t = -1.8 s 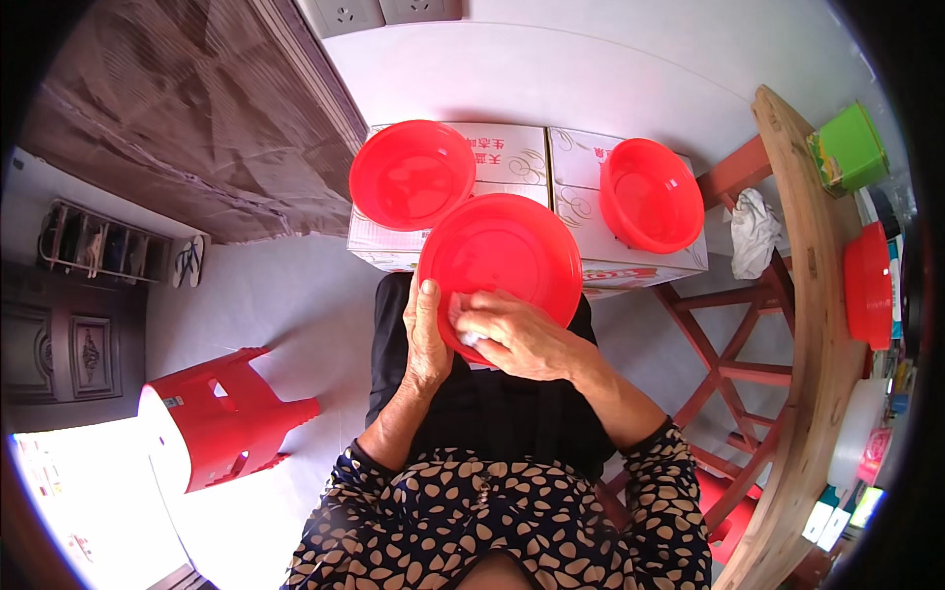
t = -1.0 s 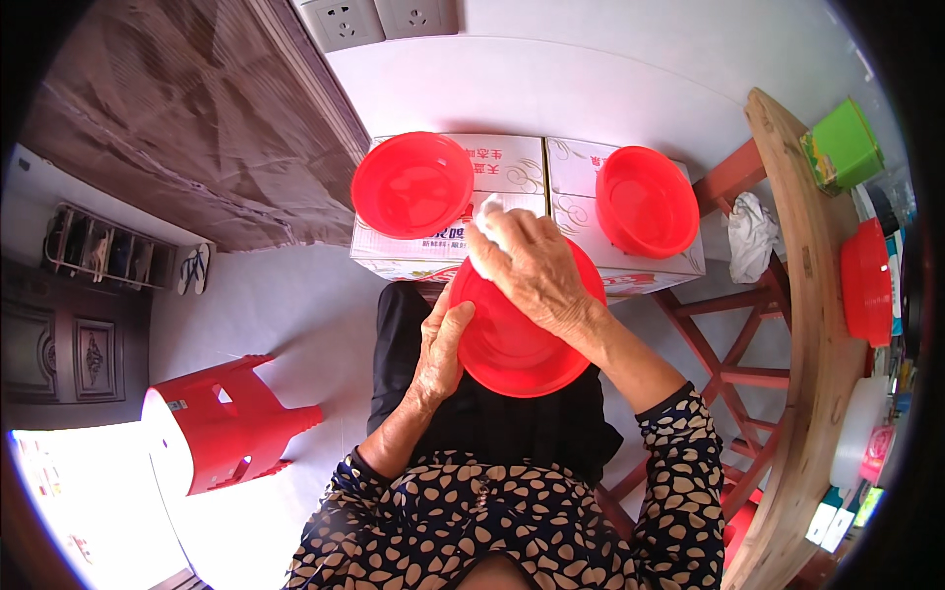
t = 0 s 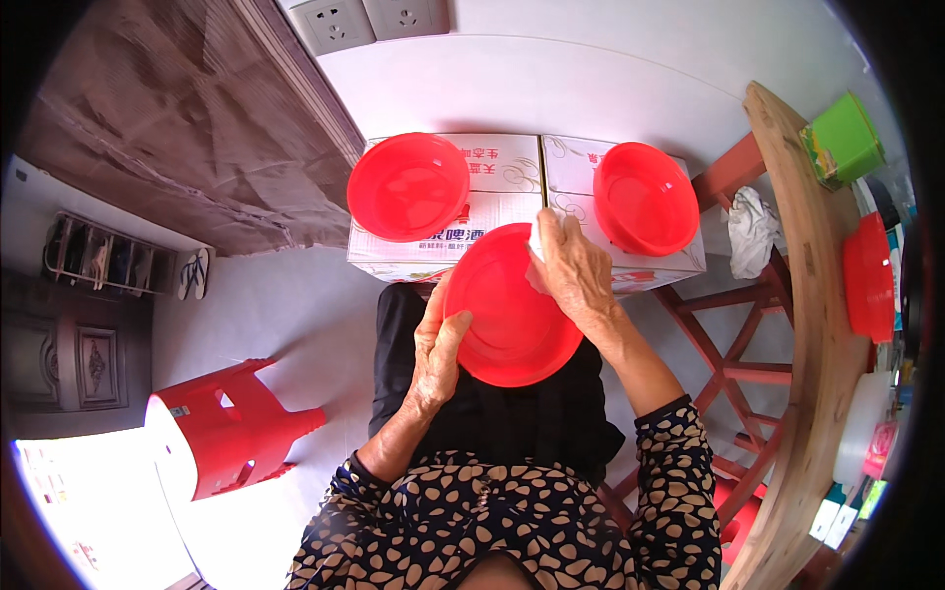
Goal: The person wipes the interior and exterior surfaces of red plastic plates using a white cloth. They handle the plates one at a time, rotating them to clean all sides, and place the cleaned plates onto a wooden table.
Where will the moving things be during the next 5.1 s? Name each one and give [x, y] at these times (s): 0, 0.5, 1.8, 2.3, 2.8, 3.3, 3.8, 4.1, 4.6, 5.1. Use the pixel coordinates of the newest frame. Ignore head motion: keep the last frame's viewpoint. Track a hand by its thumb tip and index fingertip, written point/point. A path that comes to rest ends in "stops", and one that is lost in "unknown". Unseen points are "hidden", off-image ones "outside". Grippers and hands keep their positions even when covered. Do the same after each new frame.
red plastic bowl: [512, 305] [518, 349] [501, 318] [498, 304] [503, 311] [497, 299] [508, 298] [504, 299] [521, 300] [508, 310]
white cloth: [537, 242] [490, 280] [550, 314] [522, 252] [522, 348] [523, 269] [482, 341] [473, 350] [490, 353] [507, 356]
left hand: [467, 313]/[464, 271] [473, 323]/[484, 283] [455, 320]/[460, 273] [451, 313]/[457, 262] [456, 312]/[462, 268] [448, 306]/[453, 253] [460, 303]/[458, 263] [455, 297]/[452, 264] [461, 287]/[468, 264] [455, 281]/[458, 257]
right hand: [537, 240]/[549, 225] [492, 271]/[504, 266] [546, 301]/[567, 276] [544, 293]/[536, 268] [537, 378]/[518, 363] [537, 289]/[533, 266] [482, 354]/[484, 338] [476, 354]/[477, 341] [467, 305]/[472, 281] [519, 370]/[509, 356]

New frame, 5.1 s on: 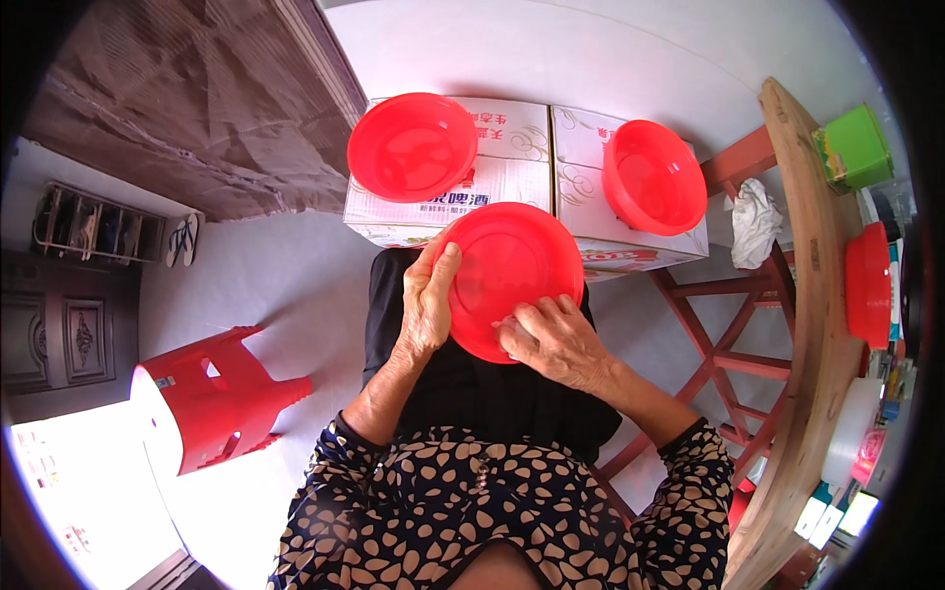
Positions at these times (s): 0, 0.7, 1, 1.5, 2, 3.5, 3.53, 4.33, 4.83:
red plastic bowl: [511, 279] [512, 271] [513, 271] [535, 283] [528, 263] [504, 278] [501, 274] [514, 268] [505, 267]
white cloth: [506, 327] [497, 327] [555, 260] [486, 288] [474, 228] [489, 177] [501, 175] [528, 198] [462, 285]
left hand: [457, 245]/[459, 222] [449, 276]/[444, 245] [455, 269]/[454, 240] [448, 272]/[479, 263] [431, 270]/[461, 249] [448, 269]/[451, 234] [449, 270]/[451, 233] [459, 266]/[457, 234] [439, 266]/[447, 242]
right hand: [517, 342]/[508, 327] [513, 346]/[502, 325] [559, 280]/[551, 264] [486, 300]/[480, 285] [466, 232]/[475, 216] [480, 217]/[485, 195] [492, 216]/[494, 197] [517, 234]/[516, 213] [481, 322]/[471, 310]

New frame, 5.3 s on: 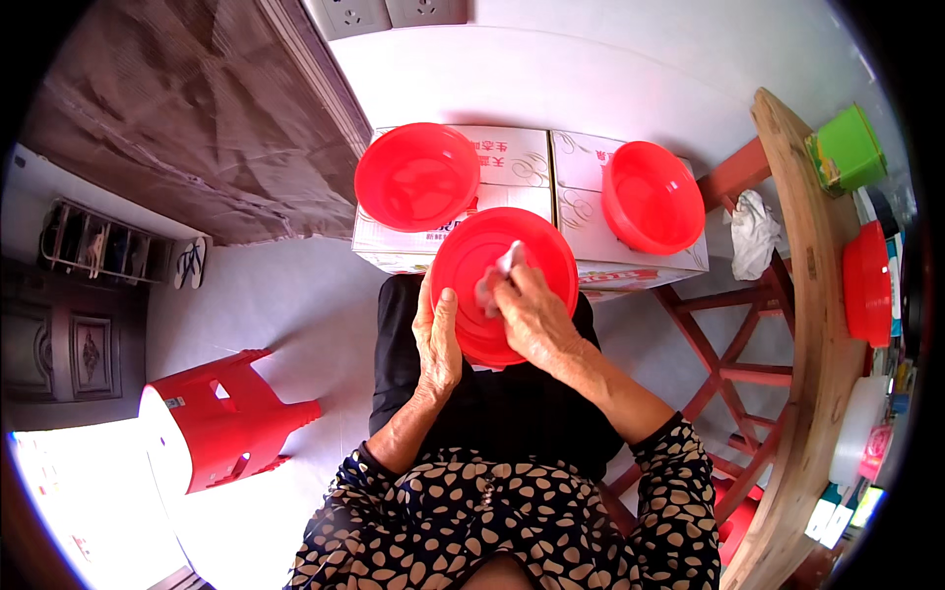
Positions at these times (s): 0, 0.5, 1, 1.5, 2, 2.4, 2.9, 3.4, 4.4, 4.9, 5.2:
red plastic bowl: [503, 285] [518, 285] [529, 297] [516, 284] [509, 285] [528, 331] [517, 291] [522, 321] [511, 320] [492, 305] [508, 314]
white cloth: [501, 273] [524, 319] [589, 290] [525, 287] [498, 305] [552, 285] [487, 330] [544, 258] [547, 273] [499, 322] [550, 259]
left hand: [448, 289]/[444, 260] [465, 287]/[455, 257] [539, 366]/[537, 336] [537, 352]/[535, 343] [526, 358]/[519, 351] [532, 396]/[531, 374] [529, 366]/[523, 348] [528, 380]/[523, 356] [523, 377]/[517, 350] [513, 368]/[510, 342] [517, 377]/[512, 353]
right hand: [504, 307]/[497, 284] [531, 355]/[537, 346] [573, 325]/[587, 287] [515, 287]/[526, 268] [495, 316]/[502, 299] [535, 292]/[544, 277] [488, 340]/[487, 319] [546, 252]/[553, 249] [537, 275]/[538, 250] [494, 330]/[490, 312] [539, 261]/[534, 247]

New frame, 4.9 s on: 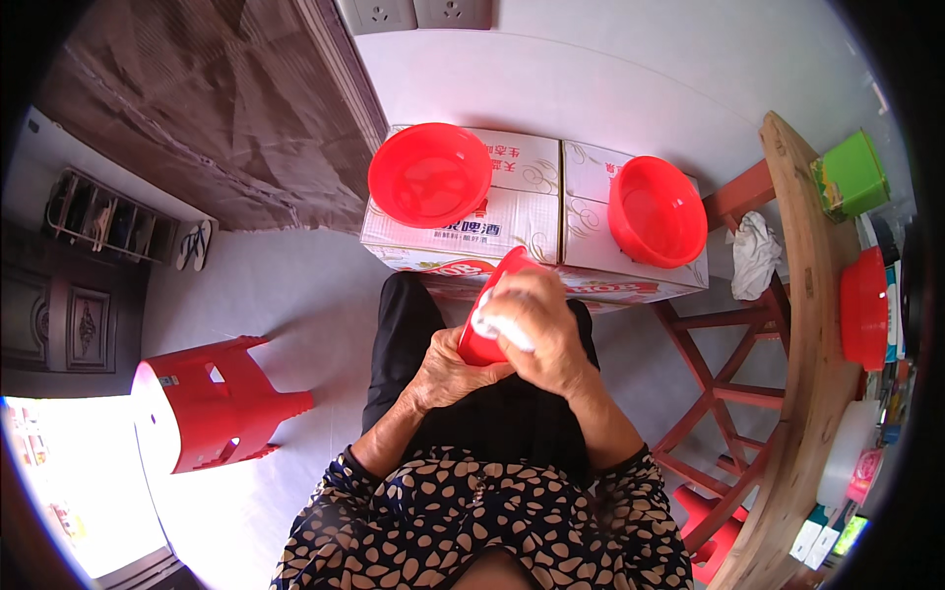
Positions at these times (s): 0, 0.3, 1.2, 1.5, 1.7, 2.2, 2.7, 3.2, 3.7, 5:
red plastic bowl: [495, 305] [509, 315] [482, 285] [497, 288] [494, 302] [484, 276] [489, 292] [495, 299] [494, 305] [519, 286]
white cloth: [501, 322] [554, 265] [524, 324] [487, 314] [529, 252] [516, 331] [511, 307] [538, 287] [510, 298] [485, 334]
left hand: [510, 368]/[509, 343] [513, 378]/[510, 354] [464, 312]/[463, 284] [456, 305]/[470, 285] [464, 311]/[480, 289] [449, 283]/[463, 267] [464, 299]/[484, 291] [461, 306]/[482, 291] [460, 310]/[481, 288] [458, 295]/[488, 288]
right hand: [495, 329]/[492, 310] [543, 266]/[539, 252] [524, 325]/[526, 293] [482, 325]/[477, 300] [526, 259]/[530, 230] [502, 343]/[510, 316] [502, 314]/[508, 282] [533, 289]/[535, 256] [512, 295]/[511, 262] [474, 356]/[466, 334]

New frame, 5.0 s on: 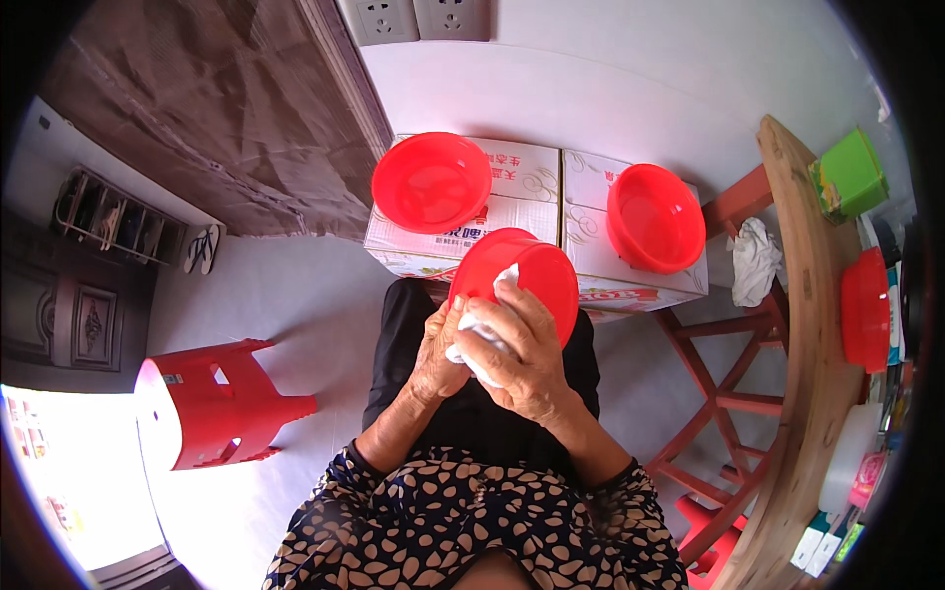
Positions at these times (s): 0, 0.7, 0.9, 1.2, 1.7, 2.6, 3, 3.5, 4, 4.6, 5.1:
red plastic bowl: [517, 289] [507, 345] [516, 342] [513, 353] [520, 332] [516, 346] [508, 337] [499, 330] [507, 330] [489, 337] [508, 331]
white cloth: [481, 335] [537, 319] [562, 303] [533, 333] [562, 290] [548, 311] [536, 302] [496, 335] [560, 280] [512, 304] [562, 284]
left hand: [457, 297]/[486, 291] [504, 354]/[512, 350] [503, 364]/[511, 355] [527, 376]/[529, 337] [527, 374]/[526, 340] [524, 386]/[521, 342] [525, 378]/[521, 342] [512, 379]/[507, 352] [506, 390]/[504, 355] [507, 377]/[499, 341] [500, 391]/[496, 345]
right hand: [471, 356]/[463, 334] [527, 321]/[524, 302] [550, 309]/[544, 291] [528, 329]/[526, 314] [549, 283]/[554, 266] [531, 309]/[537, 298] [529, 296]/[534, 279] [488, 323]/[501, 312] [544, 274]/[541, 262] [502, 302]/[516, 277] [553, 275]/[544, 261]

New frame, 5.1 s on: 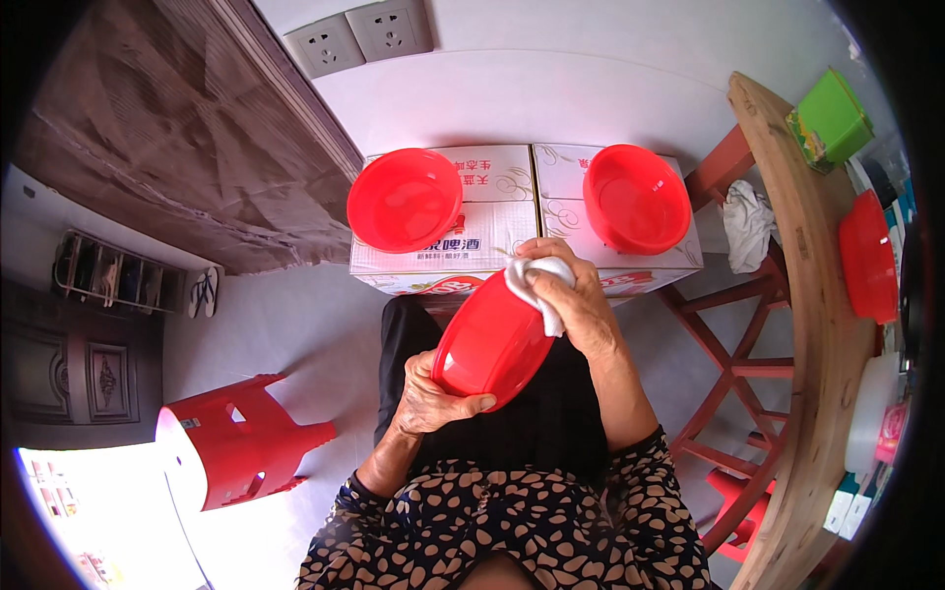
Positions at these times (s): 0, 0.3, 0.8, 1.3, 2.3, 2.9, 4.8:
red plastic bowl: [495, 339] [487, 331] [503, 327] [495, 305] [510, 324] [505, 297] [487, 306]
white cloth: [542, 285] [556, 299] [556, 283] [478, 354] [565, 301] [483, 338] [563, 282]
left hand: [494, 400]/[485, 355] [474, 386]/[462, 328] [508, 373]/[496, 331] [448, 328]/[478, 353] [461, 329]/[486, 341] [459, 309]/[487, 303] [414, 303]/[457, 285]
right hand: [531, 277]/[521, 263] [552, 284]/[532, 282] [549, 272]/[545, 259] [474, 357]/[474, 341] [565, 283]/[552, 285] [478, 356]/[473, 334] [571, 273]/[559, 253]

